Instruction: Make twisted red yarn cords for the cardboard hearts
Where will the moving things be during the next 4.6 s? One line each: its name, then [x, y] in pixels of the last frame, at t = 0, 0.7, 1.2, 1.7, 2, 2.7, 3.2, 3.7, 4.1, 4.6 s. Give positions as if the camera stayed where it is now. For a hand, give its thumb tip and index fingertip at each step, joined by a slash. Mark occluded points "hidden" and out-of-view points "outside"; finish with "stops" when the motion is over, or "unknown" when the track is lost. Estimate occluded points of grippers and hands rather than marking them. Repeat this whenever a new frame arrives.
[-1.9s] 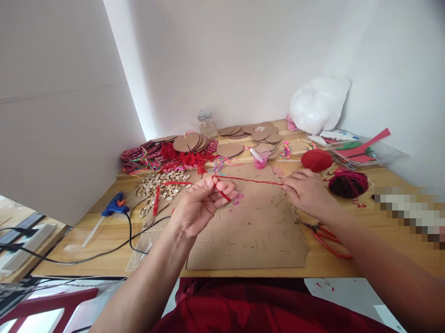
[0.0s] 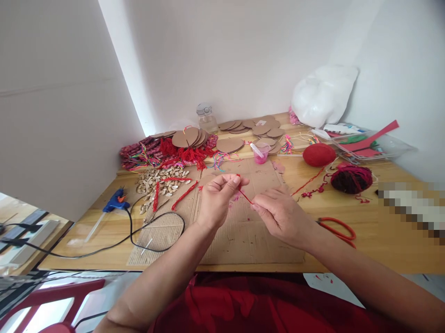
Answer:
orange-handled scissors: [335, 230] [335, 230] [335, 230] [314, 229] [305, 236] [279, 242] [276, 236] [276, 234] [276, 235] [278, 239]
small bundle of red yarn: [239, 183] [255, 221] [251, 224] [255, 232] [256, 234] [259, 238] [261, 238] [262, 236] [262, 237] [259, 240]
long red yarn strand: [249, 200] [262, 199] [268, 199] [270, 206] [271, 207] [271, 209] stops
left hand: [241, 178]/[240, 181] [262, 209]/[259, 215] [256, 212]/[254, 217] [260, 218]/[258, 223] [262, 220]/[261, 225] [270, 226]/[267, 231] [269, 232]/[268, 231] [270, 238]/[268, 232] stops
right hand: [256, 205]/[259, 214] [267, 192]/[268, 201] [331, 248]/[345, 249] [330, 237]/[341, 237] [322, 247]/[332, 255] [291, 271]/[311, 267] [287, 266]/[307, 260] [285, 264]/[305, 261] [285, 267]/[304, 262] [286, 267]/[306, 271]

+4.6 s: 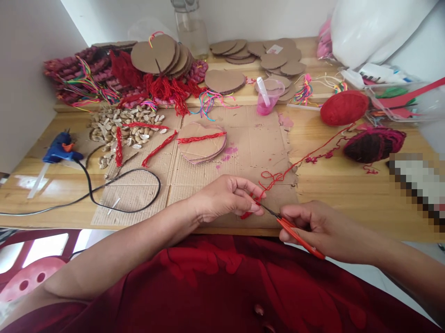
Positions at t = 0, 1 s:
left hand: [264, 212]/[265, 200] [262, 220]/[264, 209]

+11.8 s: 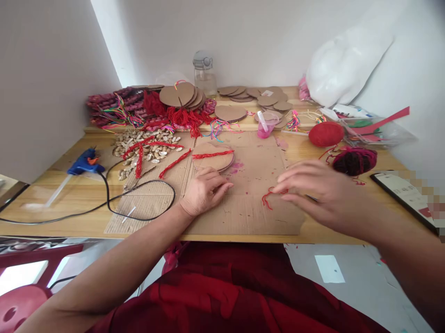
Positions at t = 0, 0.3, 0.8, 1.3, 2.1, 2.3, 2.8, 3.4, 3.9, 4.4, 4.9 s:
long red yarn strand: hidden [267, 202] [251, 163] [261, 156] [255, 168] [244, 164] stops
left hand: [230, 186]/[226, 188] [229, 184]/[226, 186] [249, 152]/[256, 159] [245, 161]/[243, 165] [250, 167]/[248, 172] [245, 163]/[245, 168] [241, 156]/[242, 157] [245, 163]/[245, 165] stops

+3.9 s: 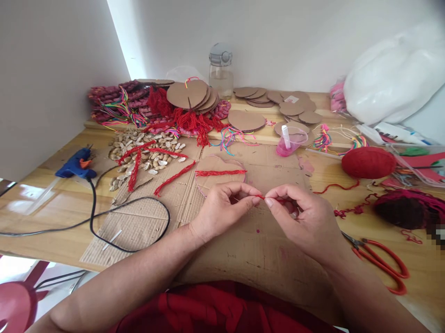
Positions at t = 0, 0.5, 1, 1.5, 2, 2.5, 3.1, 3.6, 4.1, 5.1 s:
long red yarn strand: [264, 197] [263, 198] [263, 199] [265, 199] [267, 200] [265, 197] [266, 201] [265, 201] [265, 202] [266, 206]
left hand: [262, 199]/[262, 198] [265, 199]/[262, 200] [264, 202]/[263, 200] [262, 196]/[261, 203] [263, 196]/[260, 203] [263, 195]/[261, 203] [258, 192]/[261, 197] [265, 203]/[263, 205] [265, 200]/[261, 208] [270, 212]/[267, 206]
right hand: [269, 200]/[267, 202] [269, 199]/[266, 201] [269, 197]/[262, 198] [267, 200]/[262, 198] [269, 201]/[267, 203] [263, 201]/[260, 192] [273, 199]/[267, 202] [271, 198]/[263, 198] [272, 201]/[269, 204] [268, 203]/[261, 206]

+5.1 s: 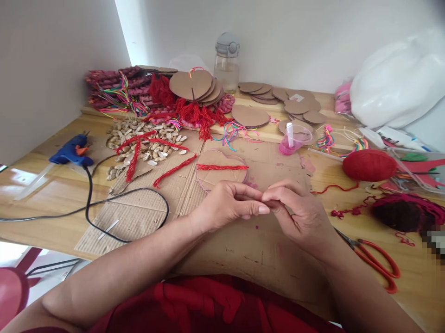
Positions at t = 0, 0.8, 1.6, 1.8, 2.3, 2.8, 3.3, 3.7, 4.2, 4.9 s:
left hand: [273, 208]/[269, 203] [262, 187]/[264, 201] [262, 189]/[263, 188] [261, 186]/[261, 188] [263, 186]/[263, 196] [271, 210]/[269, 199] [259, 185]/[261, 195] [264, 192]/[263, 200] [269, 207]/[266, 207] [269, 206]/[261, 212]
right hand: [270, 200]/[263, 203] [279, 197]/[277, 201] [276, 198]/[274, 202] [276, 198]/[274, 201] [274, 199]/[270, 203] [268, 202]/[262, 206] [274, 197]/[270, 202] [273, 199]/[267, 203] [268, 202]/[262, 207] [268, 201]/[263, 206]

